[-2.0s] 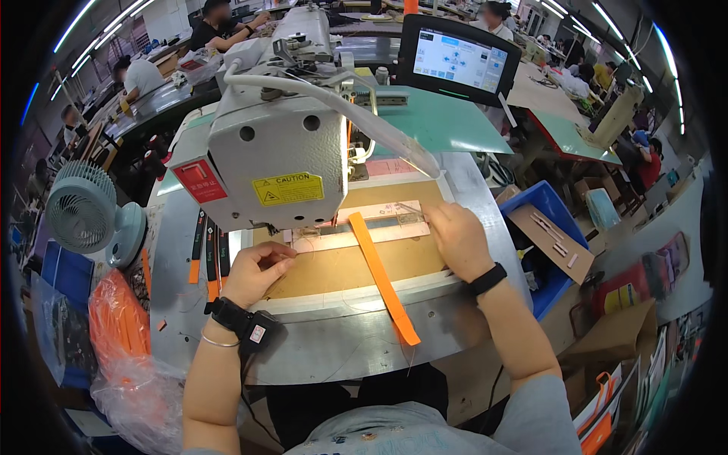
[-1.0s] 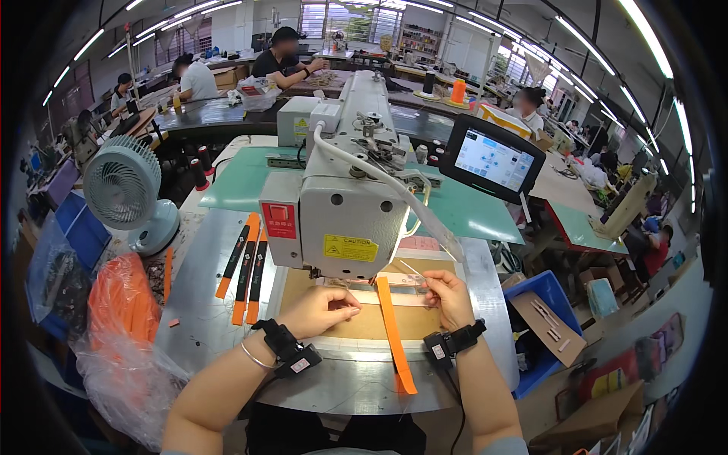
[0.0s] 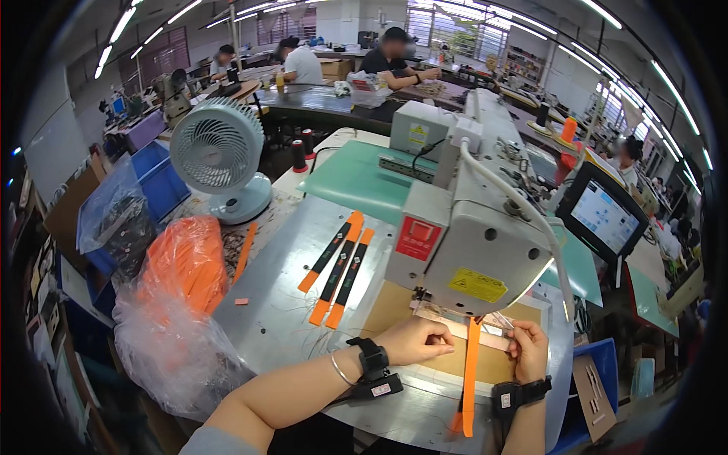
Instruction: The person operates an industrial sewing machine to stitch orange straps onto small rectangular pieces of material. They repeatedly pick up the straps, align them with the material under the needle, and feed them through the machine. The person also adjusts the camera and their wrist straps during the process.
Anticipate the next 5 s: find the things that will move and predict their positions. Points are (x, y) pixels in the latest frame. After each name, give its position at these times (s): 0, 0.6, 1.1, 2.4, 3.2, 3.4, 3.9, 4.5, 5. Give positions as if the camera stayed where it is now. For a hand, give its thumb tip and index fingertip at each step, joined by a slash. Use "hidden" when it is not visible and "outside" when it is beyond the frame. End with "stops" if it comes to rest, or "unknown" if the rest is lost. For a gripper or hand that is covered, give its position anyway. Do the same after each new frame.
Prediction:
thin metal pick tool: (498, 325) (492, 319) (487, 312) (475, 313) (477, 315) (475, 316) (482, 326) (501, 330) (499, 322)
left hand: (448, 349)/(446, 346) (432, 356)/(431, 354) (424, 341)/(425, 341) (415, 340)/(419, 340) (424, 345)/(426, 345) (423, 347)/(425, 346) (430, 357)/(433, 352) (453, 357)/(451, 352) (442, 356)/(443, 353)
right hand: (517, 329)/(515, 325) (503, 328)/(499, 322) (498, 317)/(495, 315) (489, 318)/(486, 316) (489, 318)/(485, 317) (490, 320)/(485, 320) (499, 329)/(493, 326) (517, 328)/(514, 326) (518, 328)/(512, 325)

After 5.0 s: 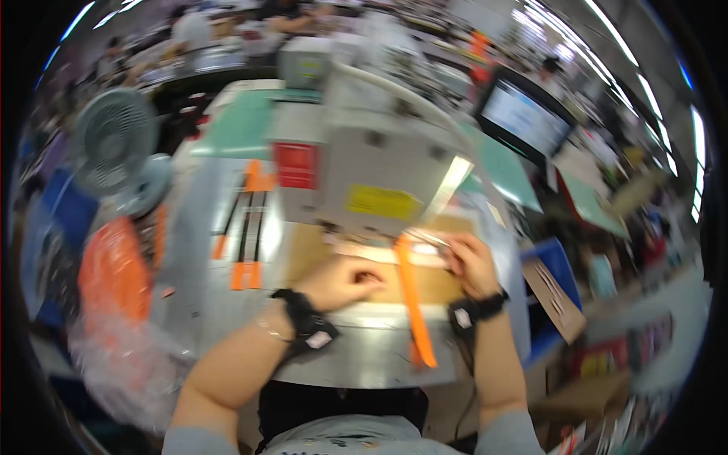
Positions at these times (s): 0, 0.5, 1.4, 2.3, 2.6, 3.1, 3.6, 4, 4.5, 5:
thin metal pick tool: (431, 239) (441, 261) (496, 315) (461, 331) (510, 316) (473, 288) (487, 297) (491, 299) hidden hidden
clear plastic bag of orange straps: (123, 324) (123, 324) (123, 324) (123, 324) (123, 324) (123, 324) (123, 324) (123, 324) (121, 341) (81, 314)
left hand: (378, 286)/(379, 282) (378, 286)/(377, 284) (377, 293)/(382, 287) (407, 373)/(417, 350) (407, 371)/(416, 346) (377, 341)/(382, 325) outside unknown
right hand: (453, 242)/(447, 240) (464, 268)/(456, 264) (508, 335)/(505, 326) (480, 341)/(475, 334) (512, 339)/(509, 328) (482, 314)/(479, 304) (491, 315)/(490, 297) (498, 313)/(496, 294) (489, 317)/(488, 302) (487, 314)/(483, 299)

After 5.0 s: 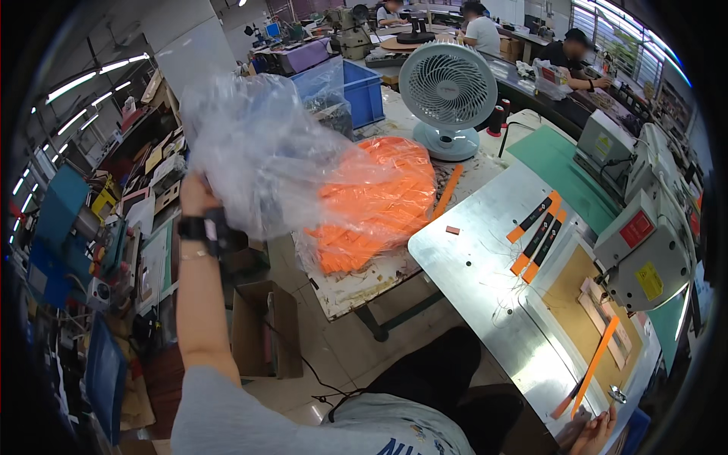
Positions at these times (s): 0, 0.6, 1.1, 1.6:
thin metal pick tool: hidden (595, 433) (600, 418) outside
clear plastic bag of orange straps: (313, 176) (407, 186) (474, 205) (599, 252)
left hand: (219, 184)/(210, 168) (378, 206)/(388, 188) (520, 280)/(518, 269) (575, 429)/(577, 423)
right hand: (607, 415)/(611, 404) (594, 442)/(597, 434) (596, 437)/(596, 430) outside

